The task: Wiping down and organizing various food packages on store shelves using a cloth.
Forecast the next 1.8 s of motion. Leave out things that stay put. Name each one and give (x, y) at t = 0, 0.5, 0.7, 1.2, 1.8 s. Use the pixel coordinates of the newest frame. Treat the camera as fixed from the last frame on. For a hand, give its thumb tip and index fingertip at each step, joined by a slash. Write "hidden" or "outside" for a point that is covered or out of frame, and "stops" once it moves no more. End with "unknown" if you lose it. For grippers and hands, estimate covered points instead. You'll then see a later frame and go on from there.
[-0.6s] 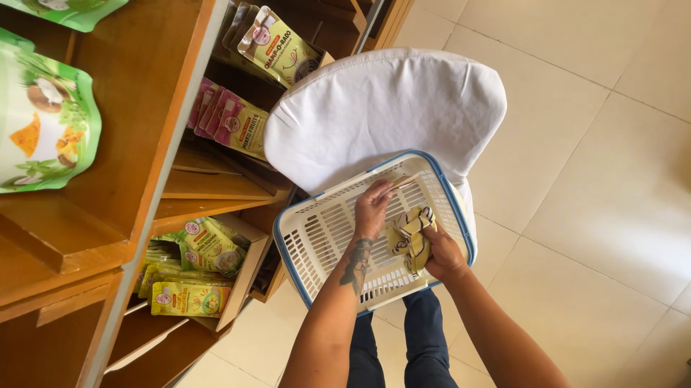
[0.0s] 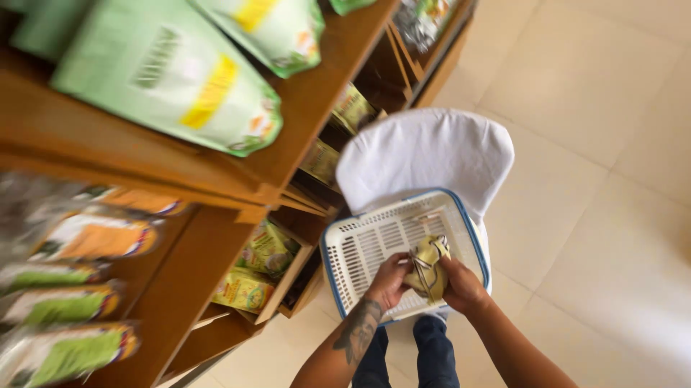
yellow patterned cloth: (429, 267) (386, 302) (363, 309) (286, 303) (234, 296)
left hand: (414, 260)/(410, 252) (377, 319)/(379, 310) (346, 313)/(346, 297) (223, 300)/(203, 283) (161, 264)/(118, 271)
right hand: (443, 254)/(431, 252) (396, 301)/(384, 281) (372, 297)/(354, 289) (296, 285)/(283, 265) (237, 276)/(228, 260)

